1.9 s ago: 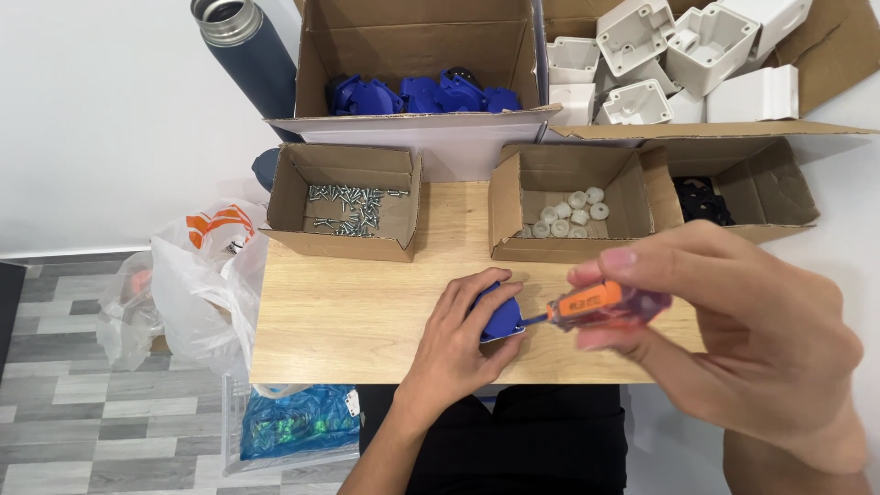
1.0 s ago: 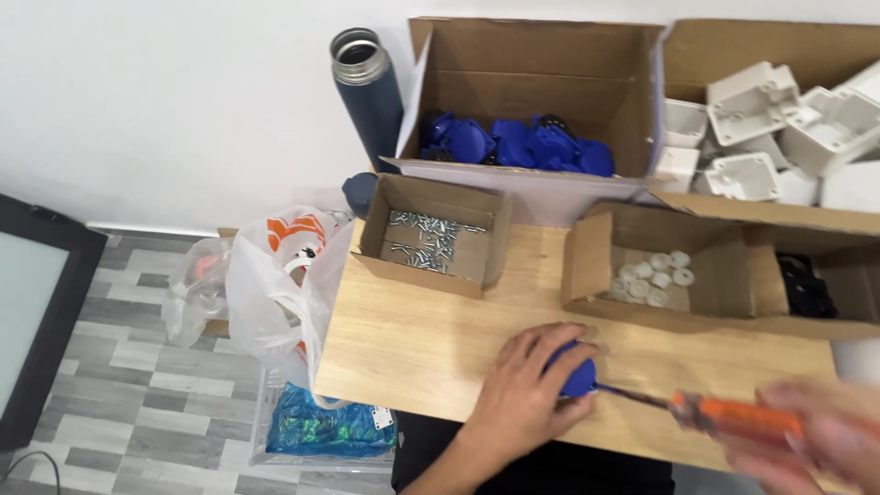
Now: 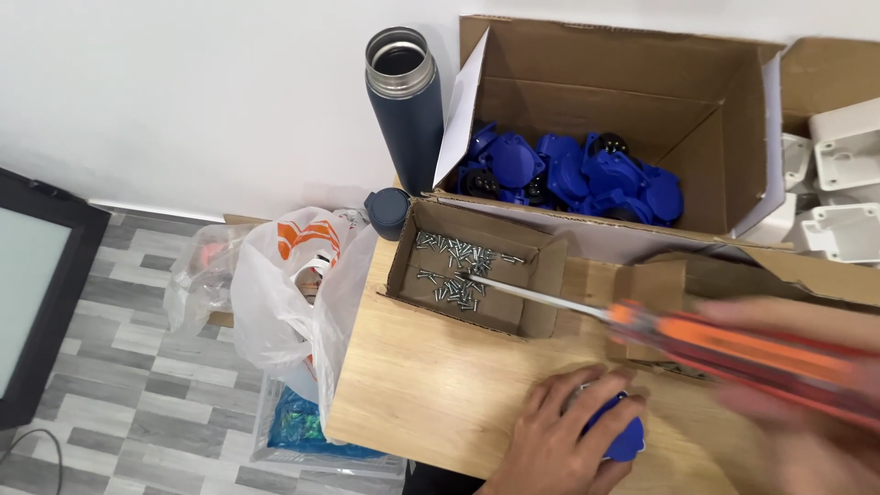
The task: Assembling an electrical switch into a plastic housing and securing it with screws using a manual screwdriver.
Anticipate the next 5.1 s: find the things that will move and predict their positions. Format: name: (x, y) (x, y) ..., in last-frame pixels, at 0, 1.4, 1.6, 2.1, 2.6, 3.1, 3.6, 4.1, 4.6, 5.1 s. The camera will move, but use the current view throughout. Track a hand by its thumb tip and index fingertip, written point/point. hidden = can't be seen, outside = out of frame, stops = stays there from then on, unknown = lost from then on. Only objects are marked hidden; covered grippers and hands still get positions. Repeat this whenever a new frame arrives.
orange-handled screwdriver: (674, 334) (727, 361) (762, 406) outside outside outside outside outside outside outside
small metal screw: hidden (505, 300) (538, 320) (524, 462) (498, 460) (489, 451) (483, 448) (463, 448) hidden hidden
left hand: (628, 442)/(639, 402) outside/(615, 419) (564, 468)/(549, 413) outside/(561, 469) (504, 478)/(528, 465) (481, 448)/(501, 447) (472, 438)/(489, 442) outside/(498, 453) outside outside
right hand: (723, 362)/(665, 318) (816, 405)/outside (865, 464)/outside outside outside outside outside outside outside outside/(629, 413)

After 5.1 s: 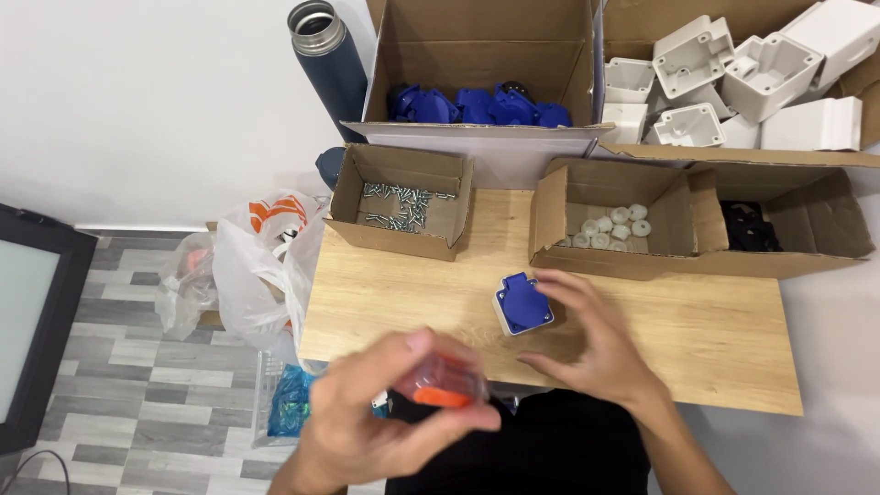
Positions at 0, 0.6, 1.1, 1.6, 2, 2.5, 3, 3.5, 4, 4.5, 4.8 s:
orange-handled screwdriver: (443, 381) (519, 295) (541, 313) (552, 306) (523, 263) hidden hidden hidden hidden (541, 270) (555, 304)
white socket housing with blue cover: (523, 304) (535, 308) hidden hidden hidden (529, 296) (526, 292) (538, 320) (535, 307) (533, 312) (532, 315)
left hand: (497, 424)/(432, 337) (560, 333)/(525, 240) (588, 320)/(523, 282) (502, 338)/(531, 346) (517, 308)/(527, 275) (529, 358)/(582, 306) (505, 307)/(537, 315) (559, 345)/(558, 274) (518, 337)/(575, 336) (587, 326)/(543, 287) (514, 335)/(553, 346)
right hand: (523, 362)/(536, 285) (522, 338)/(525, 289) (530, 336)/(524, 308) (529, 340)/(535, 311) (530, 338)/(529, 307) (533, 338)/(533, 288) (532, 337)/(536, 300) (536, 335)/(528, 298) (535, 339)/(534, 303) (530, 336)/(535, 320) (532, 335)/(531, 293)

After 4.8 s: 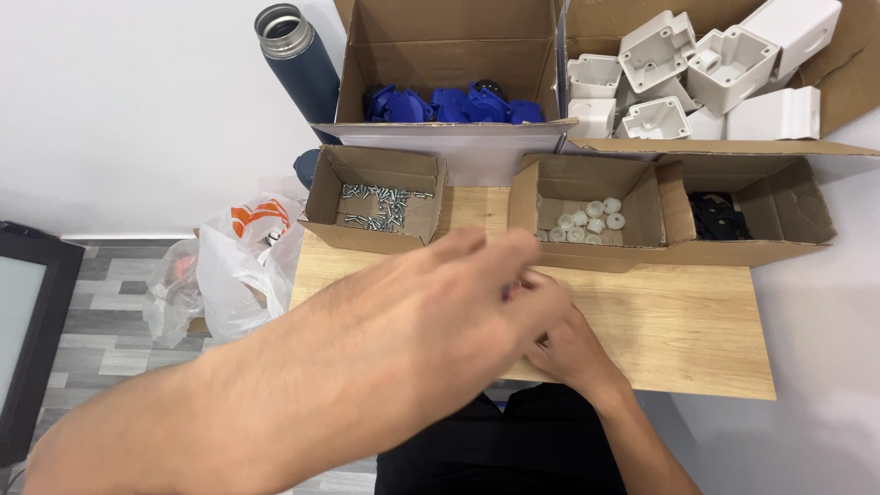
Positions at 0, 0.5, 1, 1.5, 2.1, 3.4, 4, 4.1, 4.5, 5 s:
orange-handled screwdriver: (512, 292) hidden hidden hidden (506, 254) hidden hidden hidden hidden hidden
white socket housing with blue cover: (511, 308) (509, 313) (514, 315) (520, 317) hidden (508, 280) (515, 314) (517, 320) (516, 316) (515, 310)
left hand: (473, 323)/(510, 332) (542, 285)/(484, 252) (480, 299)/(505, 326) (465, 285)/(477, 295) (520, 320)/(527, 281) (472, 307)/(508, 313) (544, 299)/(510, 268) (523, 293)/(491, 289) (478, 314)/(506, 324) (547, 313)/(485, 282)

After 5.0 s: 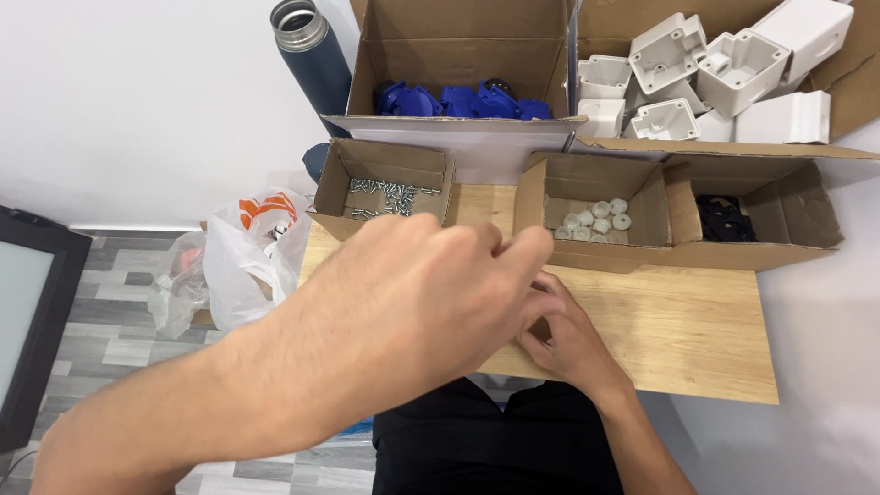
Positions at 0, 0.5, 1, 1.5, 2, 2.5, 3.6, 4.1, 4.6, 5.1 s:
orange-handled screwdriver: hidden hidden (505, 290) (501, 276) (491, 271) (491, 269) (384, 301) (442, 315) (464, 320) (458, 320)
white socket housing with blue cover: (518, 309) (517, 304) (514, 305) (504, 305) (503, 305) (504, 307) (504, 319) (532, 357) (519, 400) (517, 403)
left hand: (554, 305)/(494, 273) (499, 334)/(524, 332) (537, 322)/(547, 249) (491, 283)/(540, 250) (478, 265)/(541, 242) (505, 307)/(534, 198) (400, 309)/(321, 297) (432, 328)/(395, 309) (452, 336)/(435, 317) (471, 417)/(466, 356)
right hand: (513, 326)/(510, 296) (513, 325)/(519, 286) (511, 322)/(508, 288) (500, 330)/(512, 293) (497, 333)/(502, 280) (499, 332)/(507, 289) (497, 352)/(513, 288) (528, 374)/(546, 344) (520, 413)/(535, 370) (514, 427)/(529, 373)

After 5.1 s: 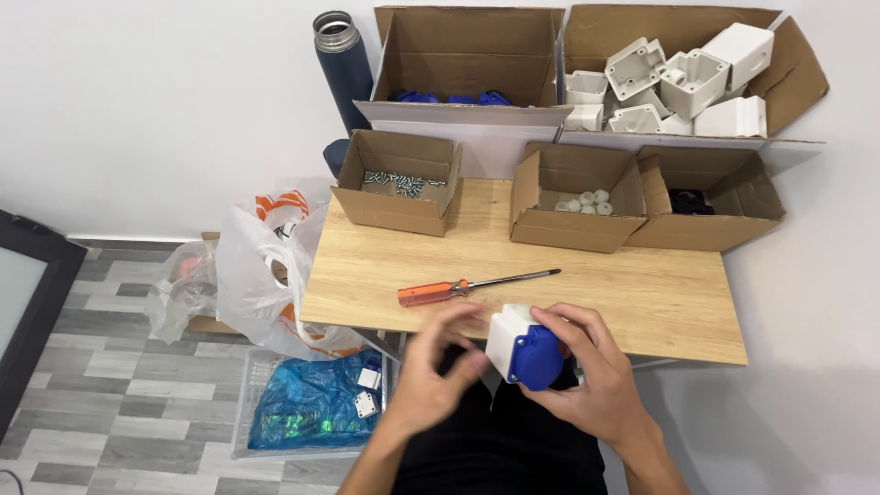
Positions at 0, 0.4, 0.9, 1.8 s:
white socket housing with blue cover: (524, 348) (505, 353) (490, 343) (387, 433)
left hand: (484, 354)/(478, 307) (486, 369)/(494, 313) (473, 366)/(475, 307) (380, 445)/(383, 408)
right hand: (521, 373)/(535, 316) (503, 381)/(522, 322) (496, 370)/(506, 313) (501, 348)/(505, 313)

